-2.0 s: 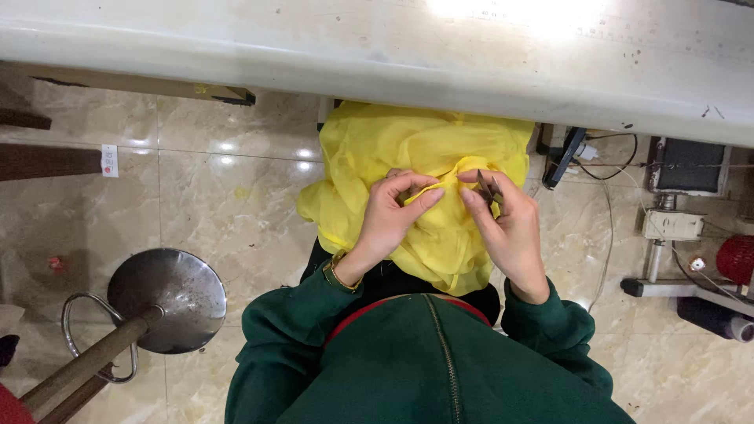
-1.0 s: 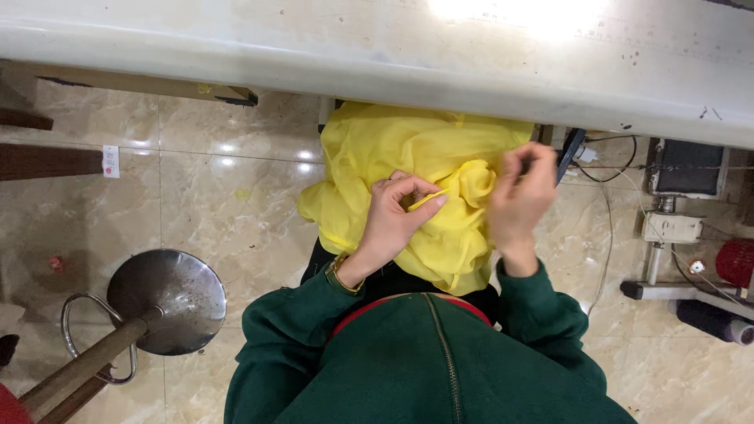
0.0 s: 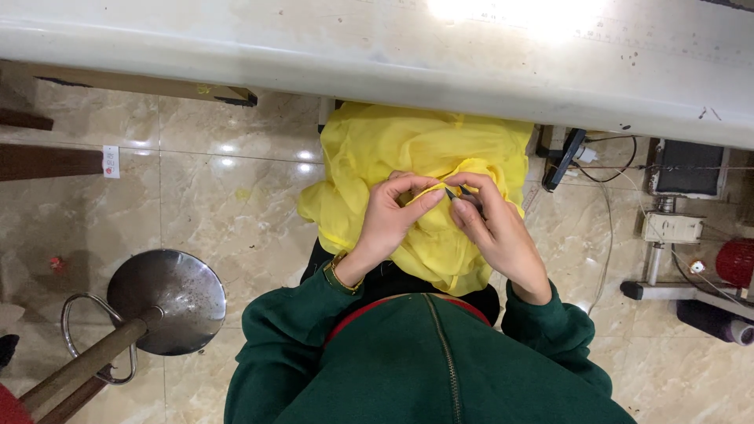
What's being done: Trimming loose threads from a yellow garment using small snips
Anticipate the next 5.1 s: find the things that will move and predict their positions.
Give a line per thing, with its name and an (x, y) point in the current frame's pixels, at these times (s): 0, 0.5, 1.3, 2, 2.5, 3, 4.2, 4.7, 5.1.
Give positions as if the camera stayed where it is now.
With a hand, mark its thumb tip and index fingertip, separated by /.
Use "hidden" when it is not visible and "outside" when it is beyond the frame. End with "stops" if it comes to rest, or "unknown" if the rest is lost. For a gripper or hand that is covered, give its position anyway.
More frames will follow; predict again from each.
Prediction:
small metal thread snips: (463, 198) (464, 198) (481, 192) (474, 204) (519, 211) (516, 202) (499, 183) (496, 182) (490, 177)
left hand: (444, 197)/(441, 184) (445, 198)/(442, 186) (449, 200)/(445, 191) (450, 209)/(444, 196) (451, 213)/(446, 199) (404, 172)/(406, 172) (436, 200)/(422, 181) (415, 190)/(433, 186) (439, 192)/(437, 180)
right hand: (462, 201)/(450, 181) (463, 201)/(450, 183) (457, 189)/(461, 191) (446, 197)/(445, 193) (482, 195)/(482, 203) (514, 200)/(487, 175) (465, 178)/(460, 146) (462, 182)/(462, 177) (465, 178)/(462, 160)

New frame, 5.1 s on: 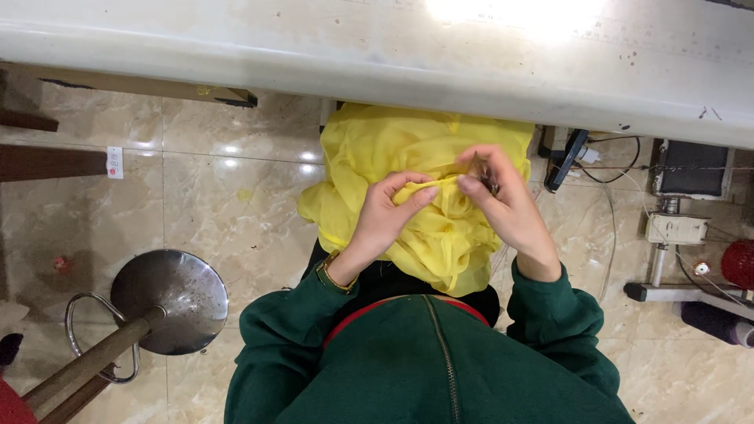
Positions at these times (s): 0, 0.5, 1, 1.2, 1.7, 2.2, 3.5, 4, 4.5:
small metal thread snips: (488, 178) (463, 203) (462, 203) (461, 203) (460, 203) (461, 202) (463, 202) (493, 202) (478, 198)
left hand: (436, 193)/(435, 181) (438, 194)/(437, 180) (437, 198)/(436, 180) (438, 198)/(435, 182) (437, 198)/(434, 181) (437, 199)/(435, 183) (437, 203)/(433, 187) (439, 202)/(436, 188) (444, 209)/(442, 195)
right hand: (462, 178)/(460, 160) (462, 211)/(446, 176) (459, 212)/(444, 178) (459, 210)/(443, 180) (460, 211)/(441, 180) (462, 209)/(442, 180) (460, 209)/(442, 186) (452, 212)/(463, 186) (457, 192)/(461, 196)

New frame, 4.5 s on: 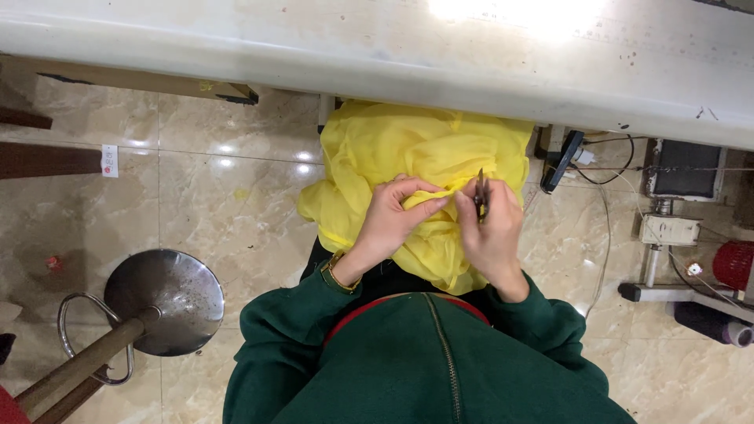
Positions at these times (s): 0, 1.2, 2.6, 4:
yellow sheer garment: (422, 193) (419, 194) (438, 190) (435, 174)
small metal thread snips: (481, 196) (527, 182) (632, 165) (566, 26)
left hand: (447, 206)/(445, 192) (390, 178)/(394, 174) (292, 197)/(294, 203) (381, 204)/(391, 195)
right hand: (460, 190)/(464, 193) (501, 164)/(501, 161) (612, 150)/(614, 154) outside/(538, 30)

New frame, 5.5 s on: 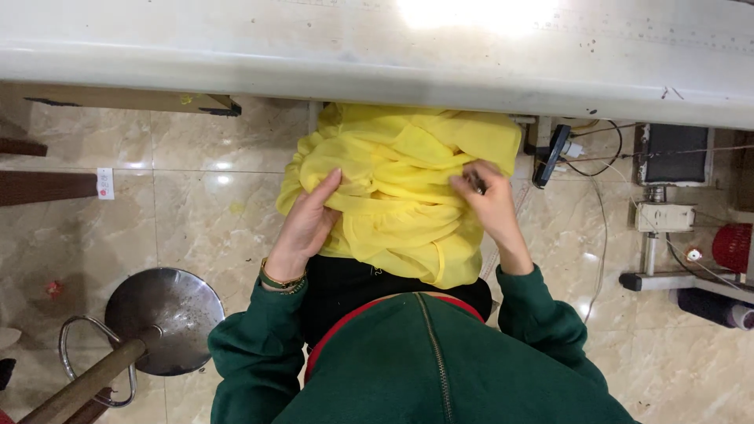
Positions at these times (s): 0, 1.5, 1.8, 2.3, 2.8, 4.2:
small metal thread snips: (476, 181) (516, 187) (513, 184) (523, 179) (445, 233) (437, 183)
left hand: (338, 169)/(344, 156) (404, 170)/(381, 149) (378, 165)/(382, 153) (344, 166)/(346, 153) (400, 228)/(391, 193) (347, 182)/(371, 171)
right hand: (450, 181)/(460, 180) (478, 183)/(511, 122) (471, 181)/(510, 121) (498, 174)/(527, 129) (402, 247)/(420, 189) (415, 177)/(404, 173)

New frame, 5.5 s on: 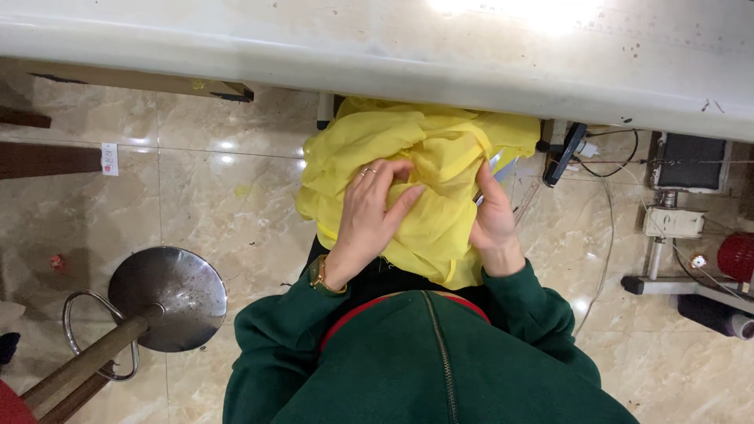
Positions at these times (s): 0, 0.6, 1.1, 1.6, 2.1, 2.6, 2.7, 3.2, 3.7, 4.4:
small metal thread snips: (500, 177) (517, 178) (505, 196) (501, 181) (491, 188) (466, 183) (471, 179) (463, 185) (466, 187) (453, 208)
left hand: (420, 189)/(410, 170) (421, 187)/(399, 168) (448, 196)/(445, 179) (425, 181)/(417, 175) (428, 183)/(427, 169) (430, 188)/(429, 180) (421, 181)/(421, 177) (414, 173)/(418, 171) (425, 179)/(425, 174) (419, 177)/(421, 175)
right hand: (482, 163)/(452, 149) (508, 158)/(500, 147) (486, 183)/(489, 170) (476, 169)/(474, 171) (460, 177)/(464, 177) (438, 175)/(435, 175) (440, 172)/(438, 176) (429, 181)/(430, 166) (427, 183)/(438, 167) (454, 204)/(434, 180)

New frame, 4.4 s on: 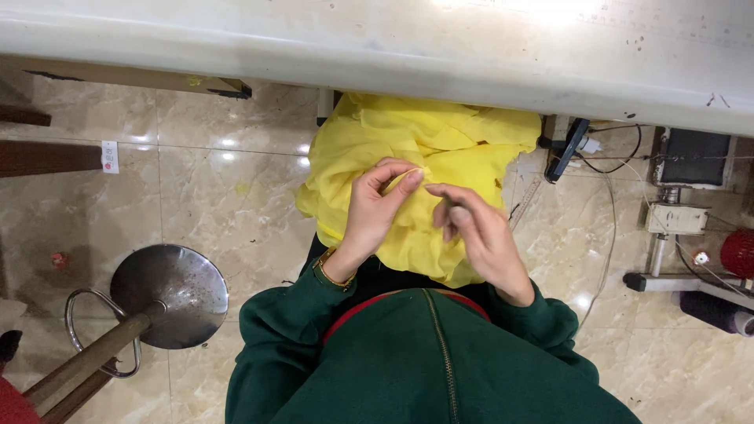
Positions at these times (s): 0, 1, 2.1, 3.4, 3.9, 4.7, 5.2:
left hand: (421, 175)/(423, 173) (422, 177)/(425, 177) (431, 189)/(429, 179) stops

